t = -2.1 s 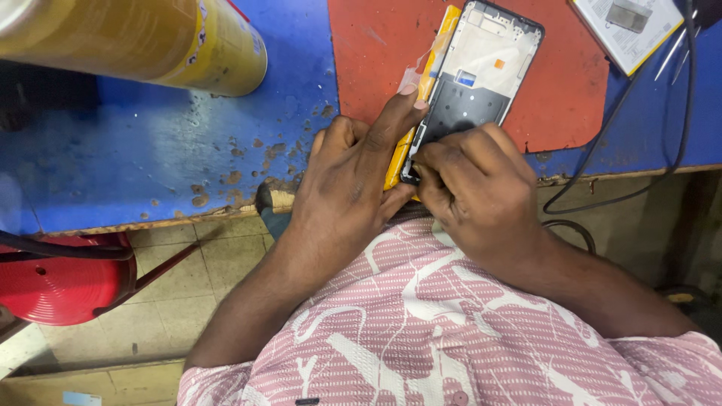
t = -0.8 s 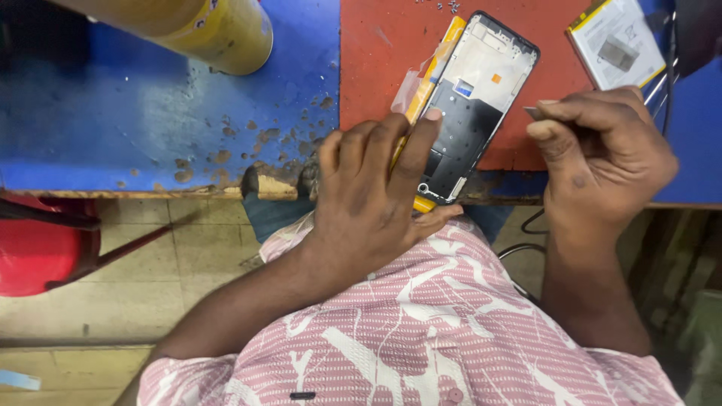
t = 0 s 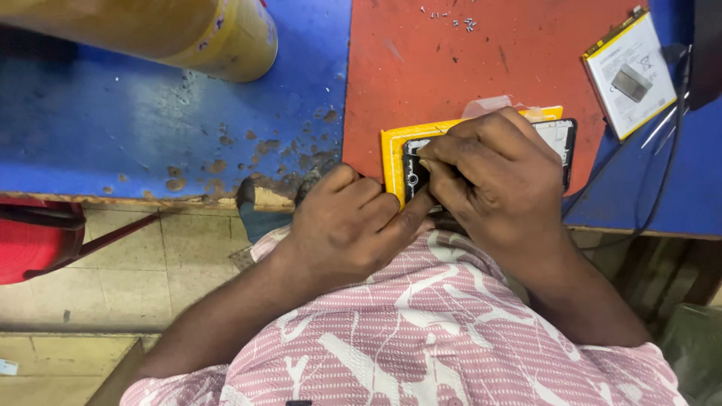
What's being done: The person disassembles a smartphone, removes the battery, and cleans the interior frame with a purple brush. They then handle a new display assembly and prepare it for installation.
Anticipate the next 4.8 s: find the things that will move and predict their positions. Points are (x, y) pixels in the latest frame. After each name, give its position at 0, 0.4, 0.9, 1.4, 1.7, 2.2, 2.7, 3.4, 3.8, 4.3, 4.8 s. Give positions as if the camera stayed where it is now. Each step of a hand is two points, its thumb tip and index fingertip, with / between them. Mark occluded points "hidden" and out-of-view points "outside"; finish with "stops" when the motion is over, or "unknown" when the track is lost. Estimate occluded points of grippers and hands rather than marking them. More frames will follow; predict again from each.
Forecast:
thin metal blade: (420, 159) (417, 160) (416, 157) (413, 142) (414, 136) (414, 141) (414, 144) (415, 142) (416, 135) (414, 138) (541, 123)
left hand: (417, 226)/(424, 198) (411, 221)/(425, 196) (411, 221)/(426, 193) (403, 220)/(419, 197) (404, 217)/(417, 197) (404, 220)/(415, 202) (405, 215)/(415, 202) (404, 215)/(409, 210) (404, 216)/(405, 213) (406, 213)/(409, 211) (418, 207)/(431, 175)
right hand: (425, 159)/(432, 146) (425, 160)/(429, 148) (425, 158)/(429, 145) (426, 152)/(429, 134) (423, 144)/(429, 131) (423, 146)/(431, 131) (422, 148)/(430, 136) (422, 150)/(431, 135) (428, 139)/(433, 128) (427, 145)/(436, 137) (552, 124)/(565, 130)

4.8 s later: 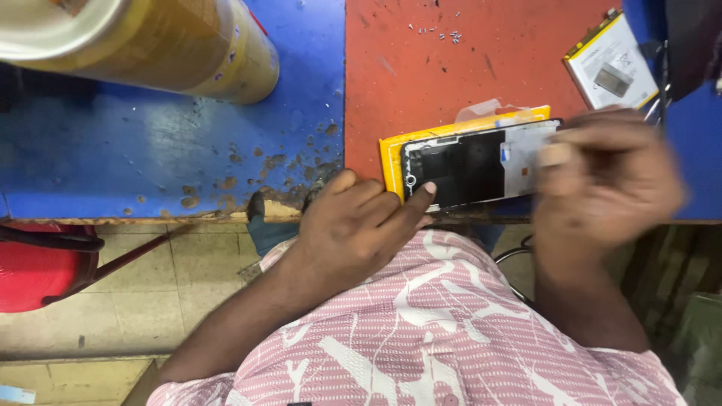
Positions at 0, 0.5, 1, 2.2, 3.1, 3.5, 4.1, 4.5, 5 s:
smartphone frame: (483, 166) (478, 142) (469, 152) (445, 168) (437, 149) (436, 145) (439, 148) (449, 137) (445, 143)
flat yellow package: (467, 156) (462, 134) (454, 145) (404, 171) (416, 150) (416, 148) (422, 143) (431, 134) (428, 140)
thin metal blade: (530, 136) (664, 114) (601, 120) hidden hidden hidden (515, 118) stops
purple brush: hidden hidden hidden (544, 105) (546, 110) (589, 118) (611, 123) (630, 143) (620, 191)
left hand: (418, 221)/(429, 189) (410, 209)/(404, 111) (401, 208)/(394, 119) (406, 230)/(328, 100) (388, 204)/(297, 76) (388, 205)/(300, 79) (395, 207)/(312, 116) (408, 204)/(324, 112) (405, 205)/(321, 118)
right hand: (545, 137)/(558, 142) (659, 126)/(666, 133) (602, 110)/(620, 112) (528, 108)/(546, 69) (506, 129)/(513, 99) (554, 130)/(570, 116) (574, 153)/(576, 138) (580, 173)/(585, 161) (567, 195)/(574, 180)

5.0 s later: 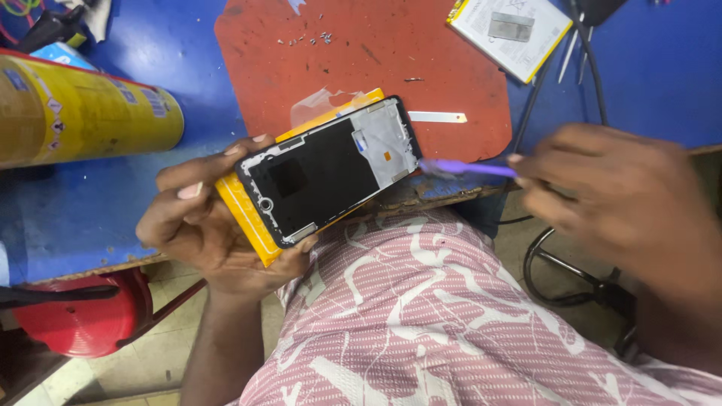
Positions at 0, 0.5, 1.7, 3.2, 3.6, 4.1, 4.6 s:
smartphone frame: (329, 171) (325, 172) (333, 164) (318, 193) (312, 220) (345, 221) (369, 166)
flat yellow package: (311, 174) (308, 175) (315, 165) (298, 194) (289, 218) (320, 217) (354, 167)
thin metal blade: (438, 117) (438, 117) (438, 117) hidden (520, 92) (578, 49) (506, 79)
purple brush: (508, 171) (373, 215) (502, 142) (499, 108) stops
left hand: (311, 234)/(193, 190) (317, 243)/(193, 200) (311, 228)/(199, 184) (274, 274)/(156, 190) (260, 305)/(139, 214) (309, 311)/(193, 245) (343, 232)/(261, 161)
right hand: (509, 176)/(511, 159) (429, 224)/(420, 200) (511, 162)/(509, 143) (460, 165)/(469, 153) (526, 110)/(545, 108) (568, 83)/(590, 73) (521, 105)/(521, 88)

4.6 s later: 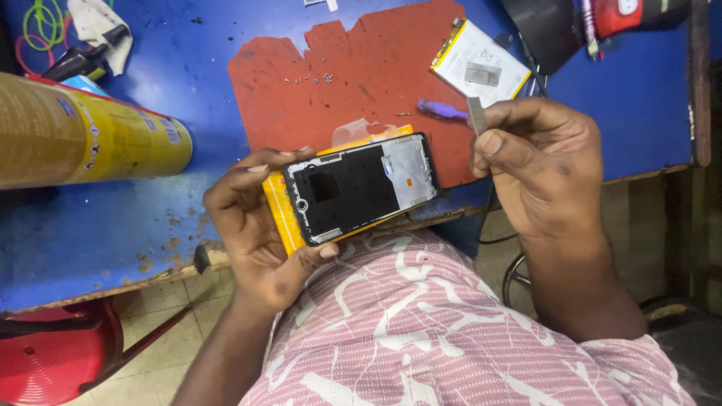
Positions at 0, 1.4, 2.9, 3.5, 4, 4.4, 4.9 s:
smartphone frame: (361, 188) (366, 208) (342, 174) stops
flat yellow package: (346, 188) (348, 203) (328, 175) stops
thin metal blade: (477, 118) hidden (408, 197) hidden hidden hidden hidden
small metal pliers: (537, 86) hidden hidden hidden hidden (577, 81) (581, 69)
left hand: (336, 249)/(263, 180) (328, 227)/(337, 202) (410, 228)/(409, 222) (435, 241)/(433, 238) (461, 263)/(456, 253) (384, 253)/(379, 245) (337, 229)/(289, 178)
right hand: (490, 140)/(490, 126) (580, 70)/(609, 50) (427, 220)/(407, 184) (459, 226)/(451, 232) (503, 223)/(492, 231) (575, 112)/(573, 88) (394, 189)/(391, 173)

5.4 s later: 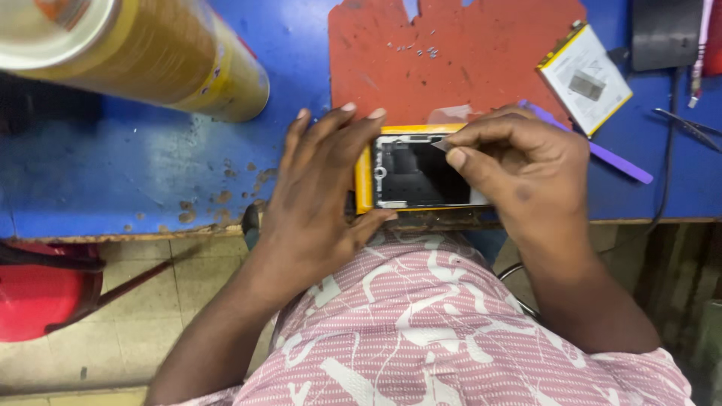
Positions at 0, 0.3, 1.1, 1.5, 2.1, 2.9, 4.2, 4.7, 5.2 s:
smartphone frame: (442, 170) (462, 164) (458, 157) (461, 158) (462, 158) (463, 160) stops
flat yellow package: (429, 168) (449, 160) (445, 153) (448, 152) (450, 153) (451, 155) (446, 158) stops
thin metal blade: (441, 144) (405, 139) (397, 143) (399, 143) (400, 142) (399, 149) (397, 178) (397, 183) (394, 186)
left hand: (391, 219)/(376, 121) (404, 215)/(381, 99) (403, 213)/(379, 96) (403, 215)/(381, 99) (403, 213)/(382, 103) (399, 212)/(382, 105) (399, 213)/(383, 107) (401, 211)/(384, 106) (408, 211)/(381, 105)
right hand: (454, 158)/(456, 142) (421, 153)/(421, 135) (408, 153)/(414, 136) (409, 152)/(414, 134) (411, 151)/(414, 134) (409, 156)/(414, 141) (404, 180)/(403, 165) (405, 188)/(405, 174) (403, 197)/(403, 180)

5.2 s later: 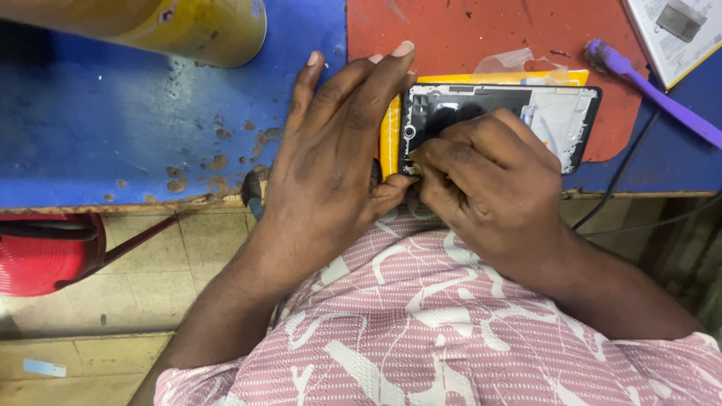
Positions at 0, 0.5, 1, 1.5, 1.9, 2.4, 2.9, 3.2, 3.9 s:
smartphone frame: (498, 130) (503, 132) (499, 90) (509, 80) (507, 83) (510, 82) (515, 86) (515, 86) (502, 88)
flat yellow package: (482, 124) (487, 127) (479, 87) (494, 93) (492, 94) (494, 93) (497, 97) (496, 98) (481, 95)
thin metal blade: (412, 156) (414, 169) (557, 96) outside outside (497, 2) (485, 62) (469, 105) (440, 165)
left hand: (427, 188)/(401, 50) (414, 187)/(407, 54) (465, 202)/(422, 124) (462, 213)/(467, 113) (462, 200)/(459, 88) (460, 202)/(453, 76) (459, 207)/(452, 80) (460, 209)/(445, 77) (452, 201)/(454, 94)
right hand: (422, 169)/(423, 150) (441, 176)/(438, 157) (572, 103)/(584, 96) outside outside (519, 21)/(521, 3) (498, 76)/(507, 62) (477, 121)/(490, 97) (450, 169)/(455, 158)

